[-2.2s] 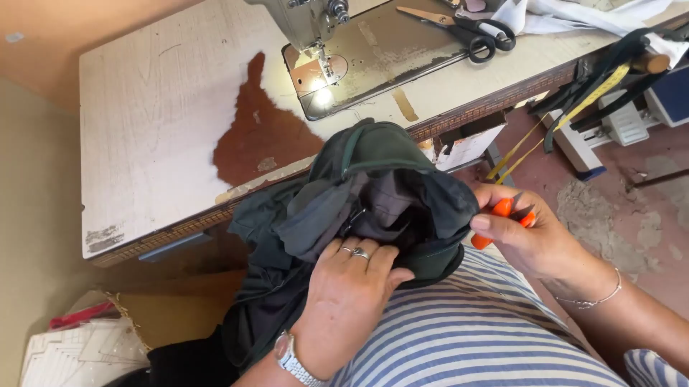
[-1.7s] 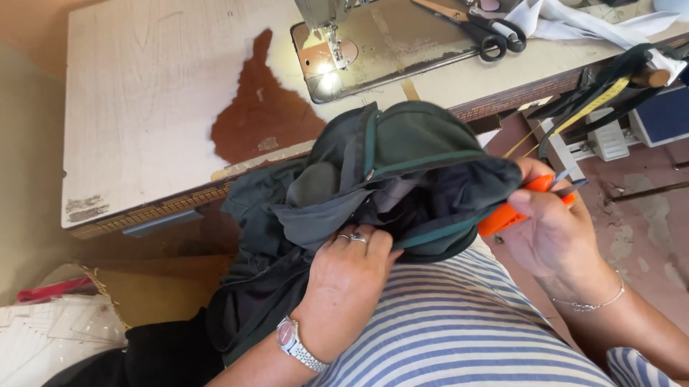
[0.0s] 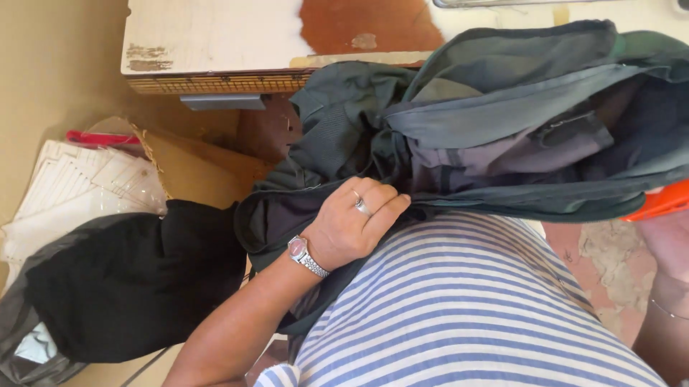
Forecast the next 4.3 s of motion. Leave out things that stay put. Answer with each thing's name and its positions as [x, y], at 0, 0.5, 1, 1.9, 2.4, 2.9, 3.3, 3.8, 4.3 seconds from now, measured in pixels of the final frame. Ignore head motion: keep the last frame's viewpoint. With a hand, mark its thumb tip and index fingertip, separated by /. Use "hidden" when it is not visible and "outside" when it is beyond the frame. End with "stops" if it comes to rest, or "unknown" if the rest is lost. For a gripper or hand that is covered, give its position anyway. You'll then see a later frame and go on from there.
dark green backpack: [452, 151] [438, 155] [442, 148] [442, 154] [433, 156] [433, 157] [430, 154] [428, 152] [418, 152]
orange thread snips: hidden hidden [656, 202] [664, 206] [536, 228] [576, 222] [559, 230] [563, 226] [471, 220]
left hand: [399, 206]/[405, 199] [400, 200]/[404, 192] [395, 188]/[403, 176] [397, 177]/[403, 184] [397, 185]/[398, 192] [398, 189]/[403, 198] [404, 215]/[413, 187] [396, 204]/[412, 182] [396, 203]/[394, 193]

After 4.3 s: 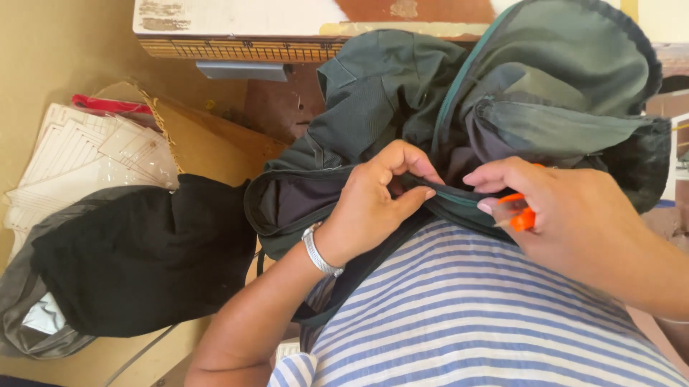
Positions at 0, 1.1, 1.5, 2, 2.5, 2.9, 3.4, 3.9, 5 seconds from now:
dark green backpack: [458, 134] [461, 137] [461, 140] [482, 142] [533, 120] [526, 119] [540, 124] [535, 128] [523, 138]
orange thread snips: [519, 213] [536, 196] [531, 205] [528, 225] outside outside outside stops
left hand: [430, 190]/[429, 179] [253, 103]/[278, 118] [52, 129]/[3, 57] [389, 135]/[394, 126] [501, 103]/[492, 69] [546, 136]/[544, 98] [616, 97]/[594, 104] [596, 158]/[591, 154] [551, 150]/[557, 156]
right hand: [509, 207]/[475, 185] [493, 205]/[483, 177] [490, 213]/[478, 187] [493, 232]/[479, 185] outside outside [654, 146]/[654, 122] outside outside

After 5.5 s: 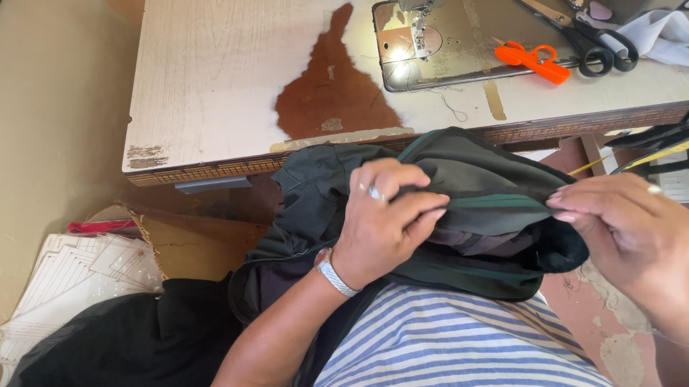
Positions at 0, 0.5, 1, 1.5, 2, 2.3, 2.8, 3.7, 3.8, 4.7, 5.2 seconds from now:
dark green backpack: [415, 220] [412, 229] [399, 227] [401, 218] [409, 215] [418, 214] [424, 213] [414, 215] [411, 214] [414, 205] [414, 204]
orange thread snips: [532, 61] [532, 61] [532, 61] [532, 61] [532, 61] [532, 61] [532, 61] [528, 51] [567, 78] [515, 217] [514, 214]
left hand: [443, 206]/[441, 202] [424, 200]/[440, 210] [415, 199]/[419, 212] [382, 183]/[384, 201] [347, 183]/[361, 189] [355, 179]/[371, 186] [496, 206]/[486, 184] [471, 185]/[475, 196] [470, 184]/[476, 195] [479, 180]/[486, 187] [479, 178]/[487, 186]
right hand: [562, 207]/[555, 204] [568, 199]/[558, 208] [537, 206]/[534, 214] [522, 192]/[503, 180] [517, 206]/[520, 160] [539, 181]/[526, 177] [546, 181]/[534, 189] [552, 67]/[531, 51] [567, 76]/[557, 80] [507, 228]/[504, 205] [507, 224]/[504, 203]

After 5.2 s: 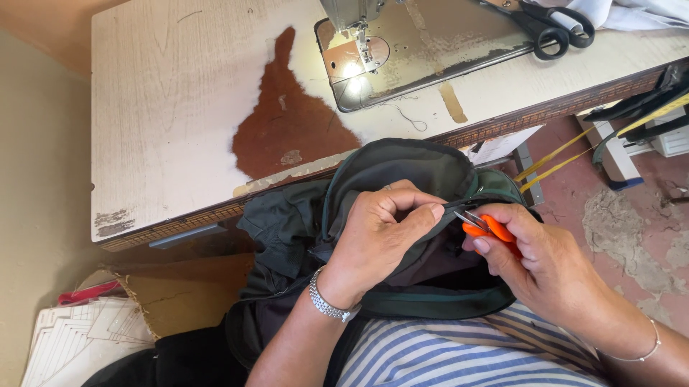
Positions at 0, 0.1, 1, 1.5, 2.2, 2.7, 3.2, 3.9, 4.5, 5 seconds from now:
dark green backpack: [377, 242] [376, 241] [375, 241] [380, 240] [381, 246] [399, 260] [386, 265] [390, 270] [367, 266] [338, 269]
orange thread snips: [490, 229] [490, 230] [488, 230] [470, 312] [536, 223] [568, 205] [560, 262] [495, 61] [501, 36] [501, 36]
left hand: [438, 206]/[449, 211] [438, 208]/[447, 213] [443, 210]/[452, 218] [445, 209]/[451, 216] [467, 245]/[455, 216] [428, 241]/[430, 235] [423, 255]/[437, 258] [430, 268]/[431, 274] [399, 261]/[397, 265] [417, 315]/[425, 285]
right hand: [482, 242]/[477, 219] [482, 246]/[476, 222] [480, 241]/[474, 227] [438, 322]/[449, 303] [496, 214]/[511, 167] [517, 217]/[504, 224] [516, 241]/[518, 240] [494, 81]/[496, 40] [472, 232]/[452, 228] [491, 215]/[463, 198]

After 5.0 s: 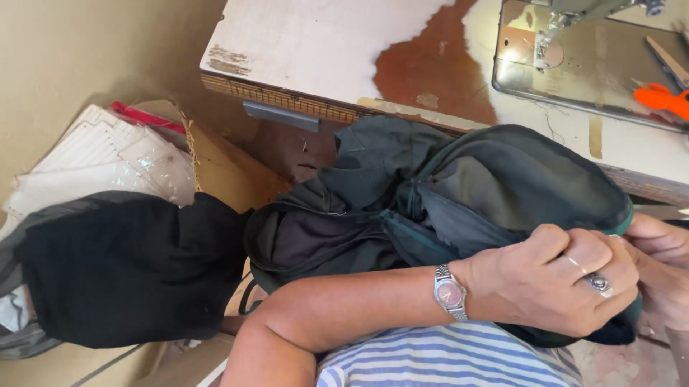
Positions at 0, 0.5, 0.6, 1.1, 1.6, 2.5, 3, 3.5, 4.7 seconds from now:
dark green backpack: [441, 215] [444, 219] [455, 216] [500, 239] [552, 238] hidden hidden hidden [450, 253]
left hand: [624, 271]/[608, 255] [633, 252]/[611, 255] [614, 250]/[598, 248] [543, 202]/[550, 215] [568, 212]/[574, 211] unknown
right hand: [605, 244]/[578, 219] [634, 231]/[635, 242] [610, 236]/[611, 252] [634, 252]/[619, 239] [604, 311]/[570, 256] unknown

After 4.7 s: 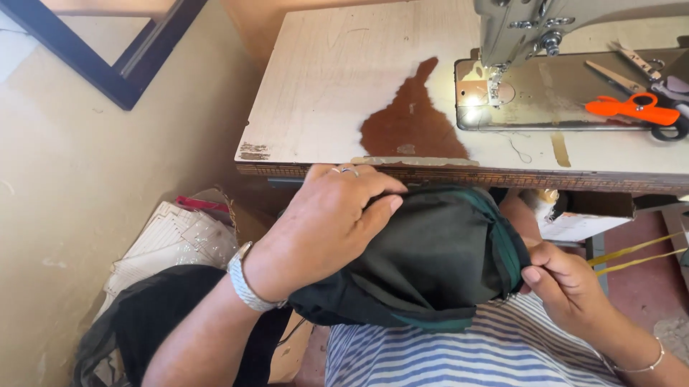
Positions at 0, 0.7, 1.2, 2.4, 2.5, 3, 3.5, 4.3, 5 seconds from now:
dark green backpack: [409, 258] [385, 268] [394, 258] [371, 259] [366, 259] [369, 257] [370, 258] [366, 257] [328, 290]
left hand: [395, 198]/[402, 195] [387, 263]/[393, 237] [390, 242]/[393, 241] [393, 282]/[399, 283] [400, 287]/[405, 287] [386, 293]/[394, 296] [398, 278]/[401, 284] [393, 249]/[394, 245] [332, 269]/[352, 224]
right hand: [529, 269]/[531, 281] [466, 256]/[467, 234] [523, 264]/[510, 255] [430, 310]/[435, 263] [433, 306]/[422, 265] [449, 286]/[436, 275] [431, 285]/[436, 287] [463, 254]/[450, 250] [455, 325]/[386, 322]

